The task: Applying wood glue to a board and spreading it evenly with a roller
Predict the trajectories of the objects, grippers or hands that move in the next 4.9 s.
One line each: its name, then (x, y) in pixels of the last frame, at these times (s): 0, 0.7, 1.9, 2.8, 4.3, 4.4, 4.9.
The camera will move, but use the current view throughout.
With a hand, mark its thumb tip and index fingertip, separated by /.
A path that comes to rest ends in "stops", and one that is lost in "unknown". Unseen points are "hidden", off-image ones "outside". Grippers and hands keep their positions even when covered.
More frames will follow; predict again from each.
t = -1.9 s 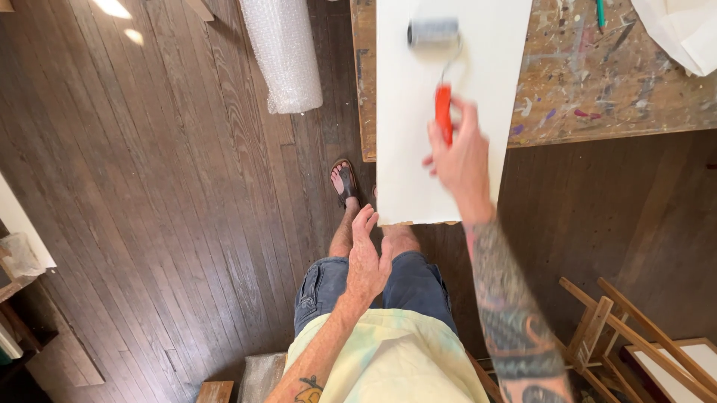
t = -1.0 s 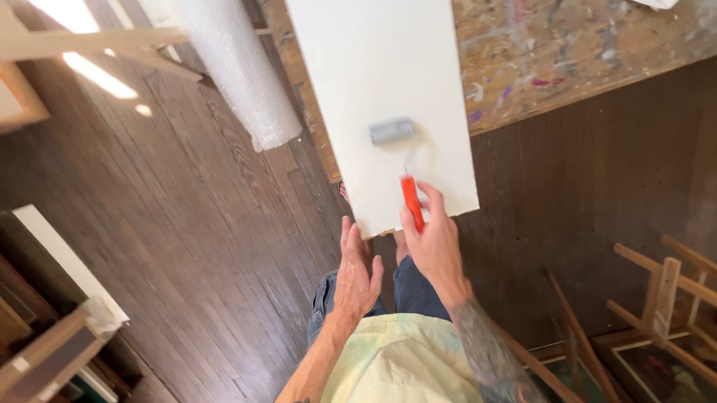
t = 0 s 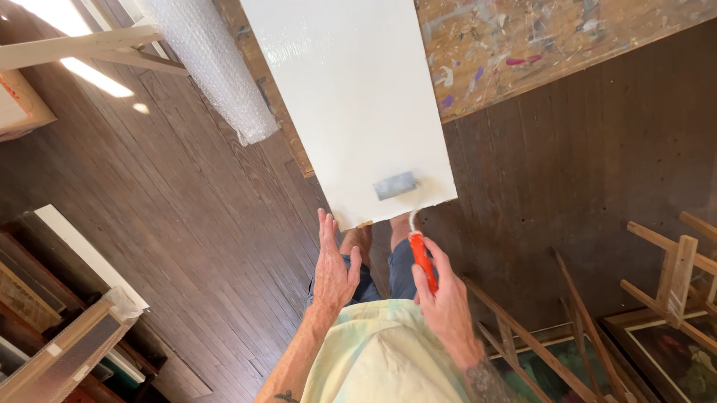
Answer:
small paint roller with orange handle: (416, 237) (380, 55) (434, 201) (413, 48) (431, 139) (432, 139) (443, 200)
right hand: (419, 267)/(418, 241) (379, 87)/(386, 57) (432, 228)/(442, 205) (413, 80)/(425, 66) (426, 166)/(442, 152) (430, 166)/(444, 151) (438, 222)/(452, 211)

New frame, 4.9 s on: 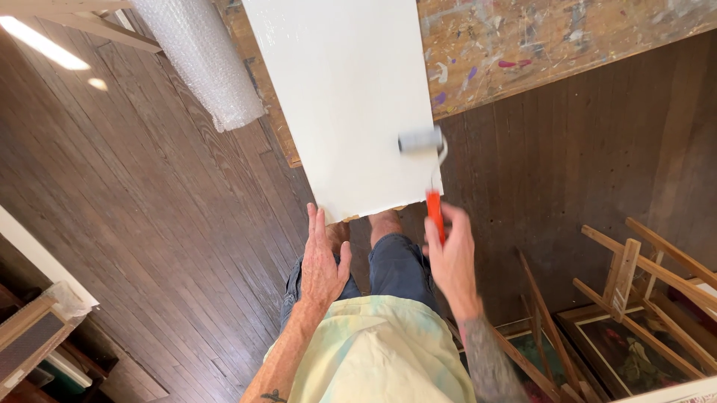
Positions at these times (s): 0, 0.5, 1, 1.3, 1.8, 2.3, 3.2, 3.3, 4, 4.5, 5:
small paint roller with orange handle: (432, 197) (439, 228) (425, 50) (435, 113) (420, 46) (428, 141) (430, 183) (429, 220) outside (405, 244) (388, 147)
right hand: (428, 218)/(440, 208) (437, 252)/(449, 240) (420, 83)/(427, 76) (434, 145)/(445, 132) (412, 78)/(426, 65) (428, 170)/(432, 159) (430, 207)/(430, 192) (431, 247)/(436, 233) (394, 22)/outside (408, 272)/(411, 251) (384, 171)/(389, 150)

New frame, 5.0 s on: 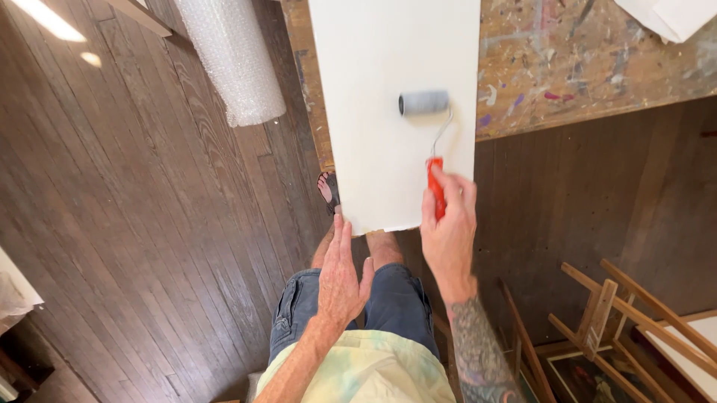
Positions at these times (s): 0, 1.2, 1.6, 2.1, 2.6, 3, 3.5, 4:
small paint roller with orange handle: (435, 163) (419, 236) (407, 217) (394, 13) (389, 261) (368, 255) (355, 199) (377, 227)
left hand: (369, 257)/(348, 222) (368, 258)/(346, 224) (366, 259)/(345, 225) (369, 257)/(346, 225) (353, 258)/(327, 224) (348, 257)/(318, 222) (346, 252)/(320, 219) (331, 176)/(330, 172)
right hand: (428, 188)/(434, 168) (417, 268)/(418, 244) (402, 243)/(401, 218) (390, 43)/(389, 15) (386, 290)/(385, 263) (365, 284)/(361, 259) (359, 228)/(359, 201) (377, 262)/(378, 238)

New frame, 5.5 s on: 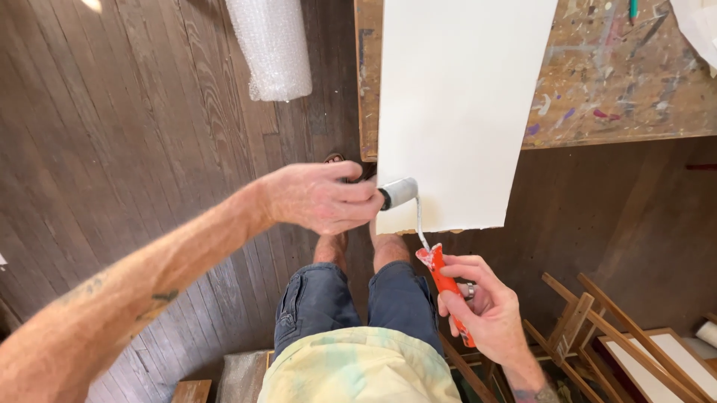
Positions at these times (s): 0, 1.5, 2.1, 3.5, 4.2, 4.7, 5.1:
small paint roller with orange handle: (432, 256) (545, 228) (557, 193) (423, 41) (424, 51) (423, 50) (418, 150)
left hand: (366, 209)/(370, 205) (354, 256)/(365, 244) (390, 266)/(384, 257) (309, 258)/(321, 254) (317, 270)/(327, 265) (319, 277)/(330, 271) (316, 284)/(328, 277)
right hand: (446, 293)/(440, 276) (563, 256)/(556, 226) (573, 215)/(552, 190) (420, 73)/(427, 36) (424, 81)/(429, 45) (422, 80)/(427, 44) (417, 180)/(424, 146)

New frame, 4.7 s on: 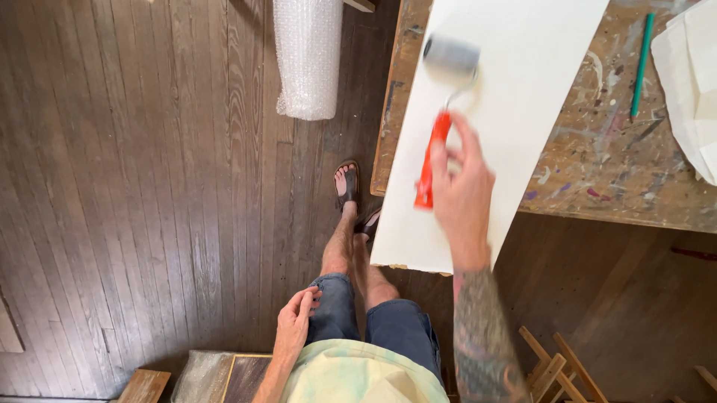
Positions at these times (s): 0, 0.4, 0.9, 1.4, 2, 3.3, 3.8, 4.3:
small paint roller with orange handle: (444, 119) (423, 200) (416, 212) (459, 69) (446, 112) (434, 151) (393, 293) (463, 336)
left hand: (308, 294)/(319, 290) (304, 300)/(316, 295) (304, 304)/(316, 299) (303, 307)/(315, 301) (304, 304)/(315, 298) (302, 302)/(315, 298) (309, 309)/(319, 305) (344, 325)/(333, 339)
right hand: (438, 144)/(448, 113) (418, 227)/(429, 197) (414, 239)/(424, 210) (454, 95)/(472, 63) (439, 132)/(450, 103) (429, 176)/(440, 148) (386, 317)/(395, 291) (462, 365)/(479, 338)

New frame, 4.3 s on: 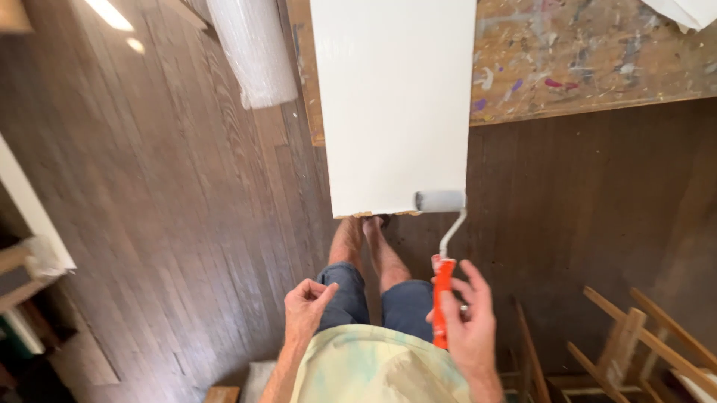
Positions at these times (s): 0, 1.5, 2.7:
small paint roller with orange handle: (444, 265) (537, 242) outside
left hand: (334, 285)/(326, 299) (455, 251)/(437, 266) (598, 208)/(589, 212)
right hand: (445, 294)/(464, 264) (539, 262)/(541, 244) outside

